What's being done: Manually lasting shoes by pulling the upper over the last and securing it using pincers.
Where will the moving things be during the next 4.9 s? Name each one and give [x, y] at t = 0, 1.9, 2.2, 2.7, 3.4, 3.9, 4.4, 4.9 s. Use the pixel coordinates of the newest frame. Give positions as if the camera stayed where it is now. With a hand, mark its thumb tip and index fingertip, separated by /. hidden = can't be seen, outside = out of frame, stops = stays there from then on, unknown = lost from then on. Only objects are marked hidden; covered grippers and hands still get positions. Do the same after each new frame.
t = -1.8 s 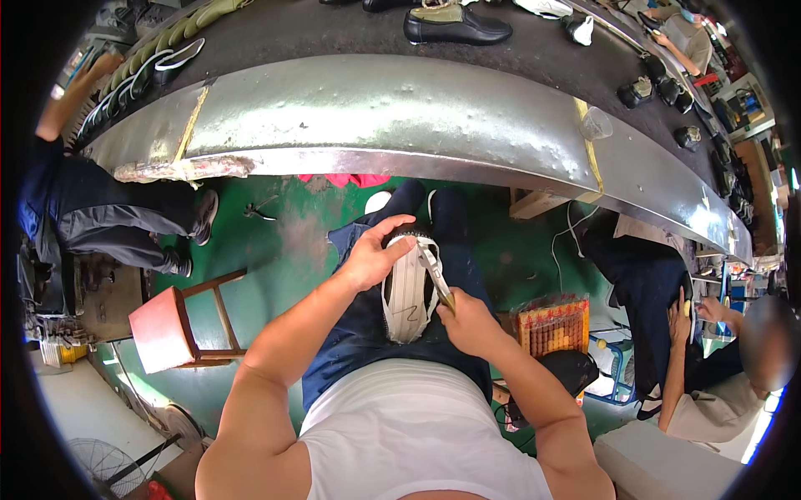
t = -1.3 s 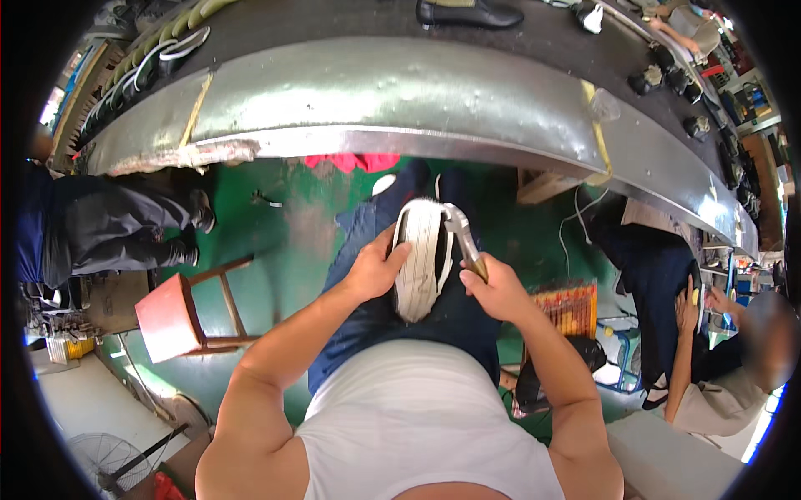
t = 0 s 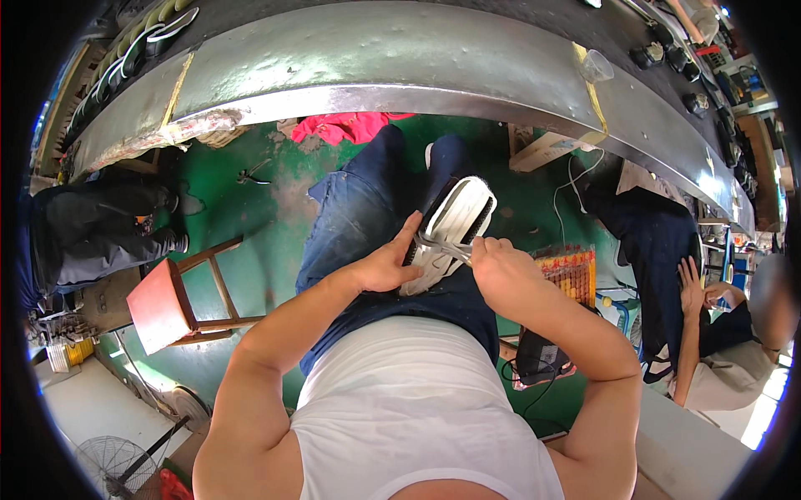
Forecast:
metal lasting pincers: [451, 250] [473, 242] [477, 215] [456, 236] [461, 214] [442, 240] [514, 239] [478, 255]
black shoe with white insole: [448, 234] [445, 229] [443, 227] [442, 227] [443, 231] [442, 232] [447, 205] [421, 232]
left hand: [420, 269]/[414, 214] [425, 233]/[436, 203] [423, 228]/[422, 193] [419, 227]/[420, 193] [427, 253]/[446, 218] [416, 250]/[411, 211] [424, 218]/[416, 144] [426, 235]/[422, 198]
right hand: [493, 275]/[485, 253] [480, 273]/[484, 269] [479, 240]/[483, 226] [470, 250]/[474, 230] [467, 232]/[475, 224] [450, 261]/[459, 254] [514, 250]/[498, 254] [479, 286]/[478, 277]

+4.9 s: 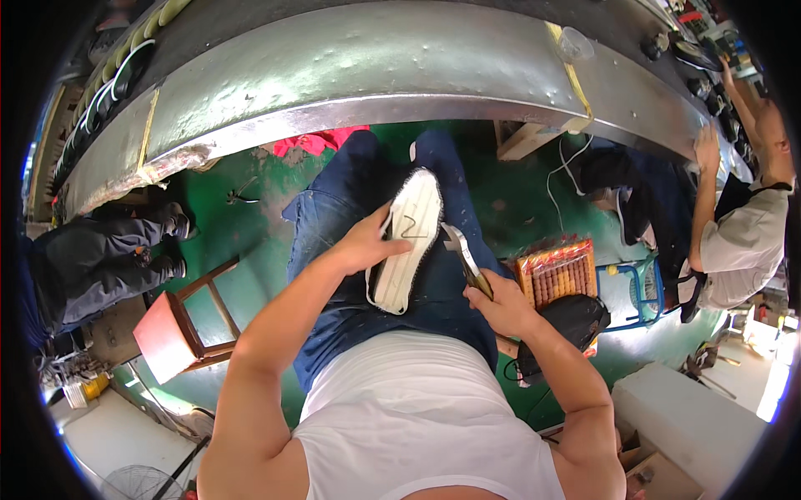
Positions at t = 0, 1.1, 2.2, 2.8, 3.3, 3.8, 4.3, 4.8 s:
metal lasting pincers: [467, 259] [430, 240] [446, 266] [438, 284] [446, 300] [453, 258] [503, 202] [501, 61]
black shoe with white insole: [405, 241] [408, 240] [410, 242] [418, 246] [420, 251] [414, 248] [324, 53] outside
left hand: [410, 244]/[404, 205] [399, 209]/[402, 198] [424, 217]/[406, 208] [421, 247]/[403, 209] [408, 283]/[385, 236] [414, 242]/[380, 220] [314, 51]/[310, 31] [272, 9]/outside
right hand: [470, 291]/[469, 281] [435, 264]/[444, 270] [463, 284]/[467, 273] [458, 302]/[465, 294] [461, 323]/[469, 327] [461, 280]/[464, 294] [503, 232]/[513, 219] [513, 79]/[531, 56]

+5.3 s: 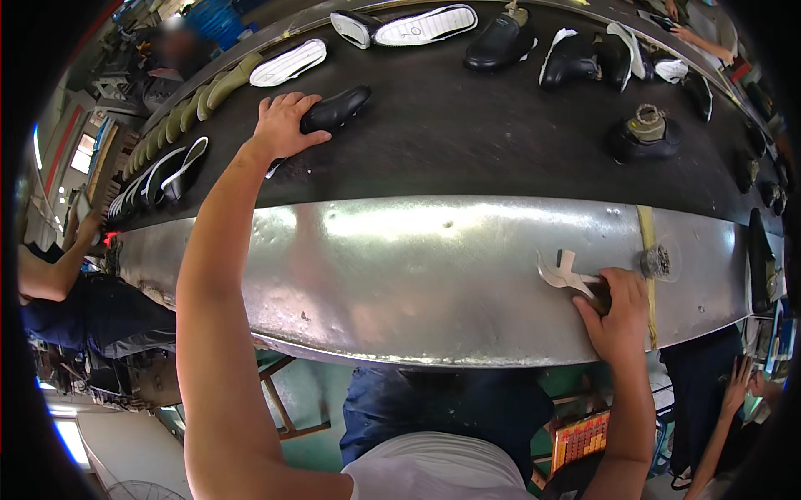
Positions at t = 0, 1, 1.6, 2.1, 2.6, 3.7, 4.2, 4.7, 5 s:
metal lasting pincers: [576, 280] [566, 284] [638, 130] [599, 67] [632, 259] [474, 428] [469, 406] [484, 398] [499, 385]
black shoe with white insole: [315, 122] [347, 135] stops
black shoe with loose white lining: [501, 41] [501, 41] [477, 64] [279, 284] stops
black shoe with white insole: [568, 59] [568, 59] [568, 59] [585, 66] [517, 243] [440, 434] [436, 429] [442, 413] [458, 413]
left hand: [322, 137]/[315, 98] [456, 101]/[451, 69] [446, 59]/[449, 82] [232, 353]/[228, 325] [312, 384]/[332, 293] [438, 399]/[439, 369] [429, 390]/[433, 365] [425, 404]/[420, 380] [437, 426]/[443, 384]
right hand: [583, 301]/[604, 275] [580, 305]/[602, 277] [623, 152]/[627, 173] [571, 73]/[594, 89] [598, 314]/[587, 279] [471, 451]/[464, 446] [480, 426]/[489, 415] [463, 426]/[478, 411] [478, 410]/[492, 397]

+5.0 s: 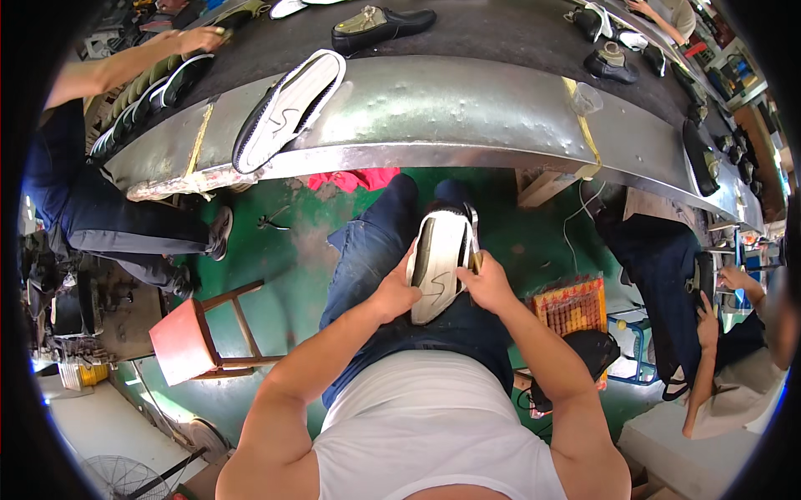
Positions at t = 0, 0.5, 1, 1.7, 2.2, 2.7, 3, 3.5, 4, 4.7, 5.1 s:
metal lasting pincers: [474, 241] [465, 295] [448, 290] [457, 252] [450, 231] [463, 266] [504, 272] [477, 286] [466, 277] [457, 265] [456, 271]
black shoe with white insole: [439, 264] [447, 262] [440, 259] [442, 256] [439, 259] [441, 260] [428, 233] [434, 272] [443, 278] [441, 272] [440, 270]
left hand: [418, 289]/[421, 245] [441, 301]/[412, 257] [408, 252]/[414, 254] [432, 268]/[428, 237] [442, 277]/[442, 244] [436, 304]/[418, 256] [413, 250]/[399, 195] [420, 280]/[419, 270] [410, 266]/[415, 257] [431, 265]/[419, 242] [432, 269]/[435, 235]
right hand: [457, 268]/[469, 259] [488, 314]/[480, 283] [462, 308]/[468, 297] [475, 272]/[478, 260] [459, 246]/[473, 249] [472, 287]/[476, 293] [504, 283]/[495, 291] [486, 315]/[485, 310] [487, 306]/[498, 302] [462, 294]/[466, 293] [447, 291]/[448, 304]

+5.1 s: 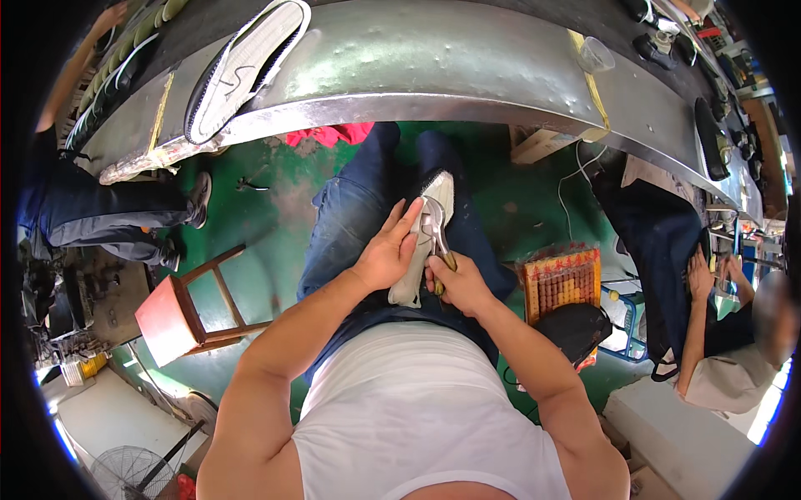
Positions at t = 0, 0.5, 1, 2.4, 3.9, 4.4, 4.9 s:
metal lasting pincers: [439, 237] [448, 207] [446, 230] [439, 271] [487, 235] stops
black shoe with white insole: [421, 239] [424, 243] [418, 242] [429, 243] [380, 111] outside outside
left hand: [412, 236]/[415, 198] [418, 240]/[429, 212] [415, 240]/[396, 198] [418, 276]/[402, 228] [389, 84]/[382, 70] outside outside
right hand: [429, 260]/[430, 274] [462, 216]/[462, 235] [450, 252]/[464, 259] [452, 291]/[459, 284] [488, 251]/[471, 256] stops

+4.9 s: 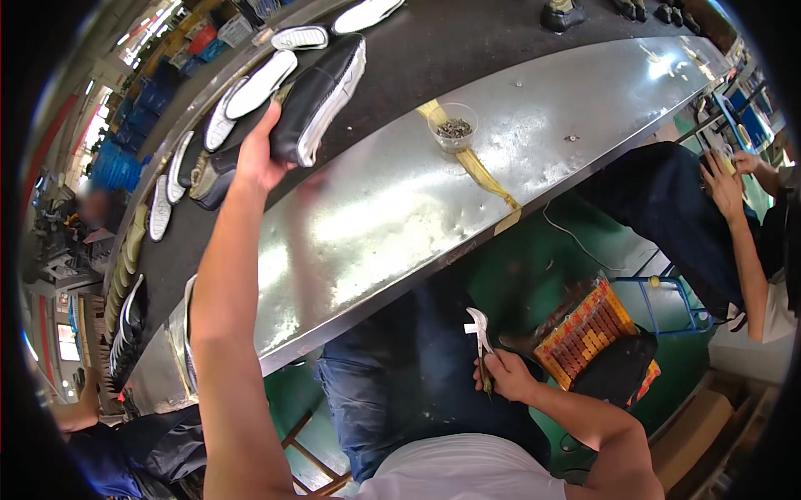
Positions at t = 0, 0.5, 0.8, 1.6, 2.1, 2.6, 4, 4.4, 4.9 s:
metal lasting pincers: [482, 341] [480, 343] [480, 339] [496, 340] [477, 376] [464, 373] [461, 372] [466, 372] [467, 377]
black shoe with white insole: [318, 102] [319, 215] [335, 290] [442, 382] [427, 381] [432, 383] stops
left hand: [274, 102]/[300, 108] [220, 263]/[284, 238] [241, 343]/[310, 303] [406, 404]/[393, 373] [433, 375]/[421, 339] [431, 373]/[420, 343] [430, 372]/[419, 342] [431, 376]/[420, 346] [429, 379]/[416, 349]
right hand: [486, 355]/[476, 366] [484, 355]/[476, 363] [483, 351]/[478, 362] [490, 361]/[492, 361] [490, 399]/[494, 395] [474, 389]/[484, 382] [470, 393]/[479, 393] [481, 392]/[494, 385] [485, 403]/[486, 399]

